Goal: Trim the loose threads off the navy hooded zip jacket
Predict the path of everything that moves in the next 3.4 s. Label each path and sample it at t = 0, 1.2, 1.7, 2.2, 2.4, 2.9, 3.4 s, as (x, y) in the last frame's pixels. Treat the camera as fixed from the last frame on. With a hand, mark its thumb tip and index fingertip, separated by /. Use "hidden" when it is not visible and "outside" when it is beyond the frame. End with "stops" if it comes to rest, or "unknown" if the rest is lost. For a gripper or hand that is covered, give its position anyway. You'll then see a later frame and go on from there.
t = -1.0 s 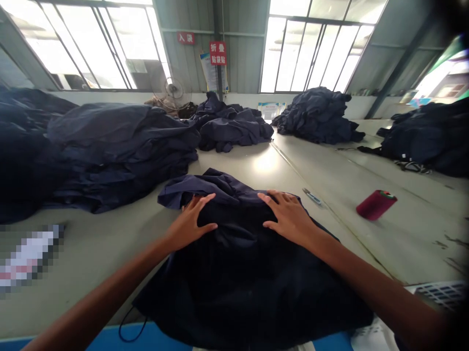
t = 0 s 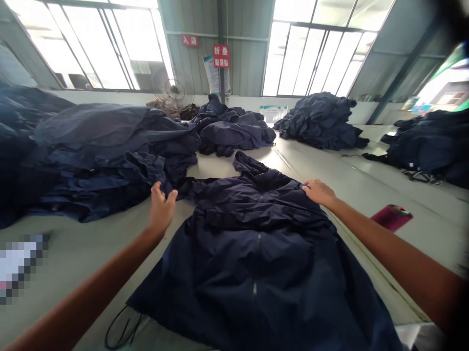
navy hooded zip jacket: (256, 253) (262, 268) (243, 261) (243, 252) (239, 251) (245, 244) (247, 245)
small thread snips: hidden (314, 202) (264, 215) (344, 172) (287, 213) (294, 205) (303, 208)
right hand: (302, 189)/(306, 184) (308, 205)/(307, 199) (257, 214)/(259, 208) (319, 174)/(321, 169) (289, 212)/(279, 203) (291, 204)/(283, 196) (300, 206)/(291, 202)

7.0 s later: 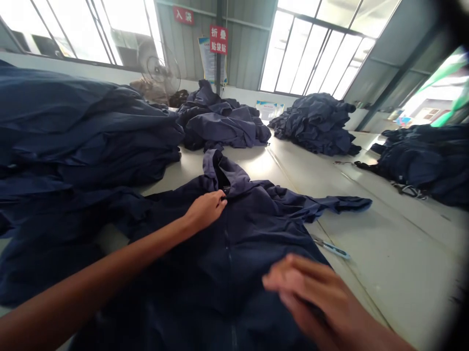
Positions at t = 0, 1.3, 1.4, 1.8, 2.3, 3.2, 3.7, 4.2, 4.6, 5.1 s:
navy hooded zip jacket: (229, 263) (232, 269) (232, 268) (231, 270) (230, 262) (232, 271) (233, 277) stops
small thread snips: (332, 249) (332, 249) (332, 249) (332, 249) (332, 249) (332, 249) (332, 249) (332, 244) (359, 246) (303, 258)
left hand: (228, 205)/(226, 198) (225, 211)/(226, 202) (225, 212)/(226, 203) (226, 214)/(225, 216) (224, 204)/(225, 198) unknown
right hand: (277, 311)/(257, 298) (237, 208)/(234, 210) (238, 210)/(235, 214) (240, 213)/(232, 213) (236, 205)/(236, 193) (363, 341)/(345, 332) unknown

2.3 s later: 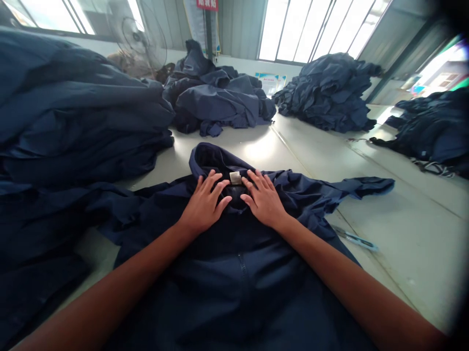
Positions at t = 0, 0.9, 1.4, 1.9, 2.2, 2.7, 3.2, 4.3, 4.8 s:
navy hooded zip jacket: (240, 261) (244, 274) (247, 283) (247, 283) (247, 283) (247, 283) (260, 260) (272, 273) (272, 273)
small thread snips: (357, 240) (357, 240) (357, 240) (355, 233) (391, 236) (324, 252) (327, 228) (332, 235) (235, 263)

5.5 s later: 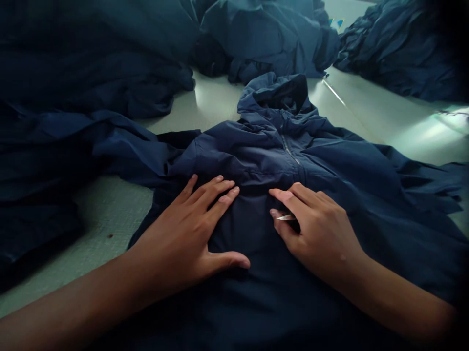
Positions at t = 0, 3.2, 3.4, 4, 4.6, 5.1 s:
small thread snips: (286, 217) (308, 184) (308, 184) (308, 184) (317, 194) (324, 201)
left hand: (250, 266)/(242, 191) (239, 264)/(241, 240) (232, 253)/(234, 239) (245, 321)/(238, 232) (265, 288)/(257, 209) (254, 302)/(260, 214)

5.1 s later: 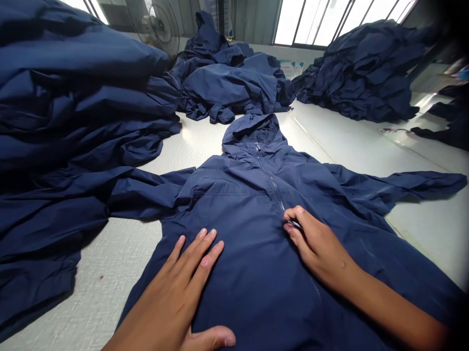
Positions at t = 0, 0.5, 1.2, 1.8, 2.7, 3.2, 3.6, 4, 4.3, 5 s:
navy hooded zip jacket: (289, 249) (289, 249) (298, 268) (300, 275) (298, 249) (303, 256) (303, 263) (303, 265) (305, 270) (306, 275)
small thread snips: (292, 222) (284, 221) (282, 222) (239, 287) (244, 254) (244, 252) (252, 277) outside outside outside
left hand: (235, 330)/(231, 243) (207, 307)/(222, 258) (227, 295)/(208, 301) outside/(208, 247) outside outside outside outside outside outside
right hand: (290, 227)/(286, 227) (283, 230)/(278, 231) (289, 232)/(281, 234) (237, 296)/(216, 271) (246, 270)/(228, 253) (245, 270)/(229, 253) (249, 328)/(239, 307) outside outside outside

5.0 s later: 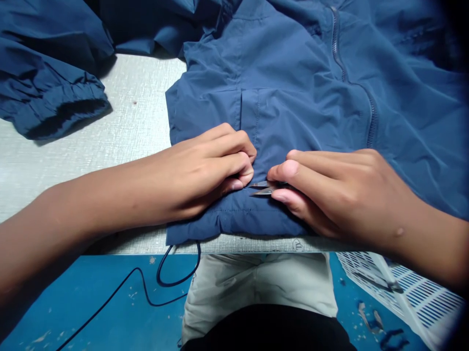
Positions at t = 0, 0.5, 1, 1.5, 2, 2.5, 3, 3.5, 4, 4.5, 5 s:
navy hooded zip jacket: (348, 112) (348, 115) (347, 116) (348, 115) (348, 116) (346, 112) (350, 105) (350, 105) (350, 105) (350, 105) (396, 100)
small thread snips: (267, 189) (261, 188) (257, 188) (254, 188) (255, 188) (278, 175) (318, 136) (332, 132) (417, 144) (399, 151) outside
left hand: (243, 183)/(242, 191) (243, 182)/(242, 190) (243, 181)/(244, 190) (243, 181)/(243, 190) (243, 180)/(243, 189) (244, 174)/(244, 187) (229, 143)/(225, 161) unknown
right hand: (274, 192)/(274, 185) (269, 189)/(274, 185) (265, 187)/(271, 189) (266, 185)/(273, 188) (263, 188)/(272, 189) (288, 180)/(286, 177) (327, 145)/(312, 144) (338, 147)/(323, 137) (354, 155)/(355, 136) (385, 150)/(373, 142) outside

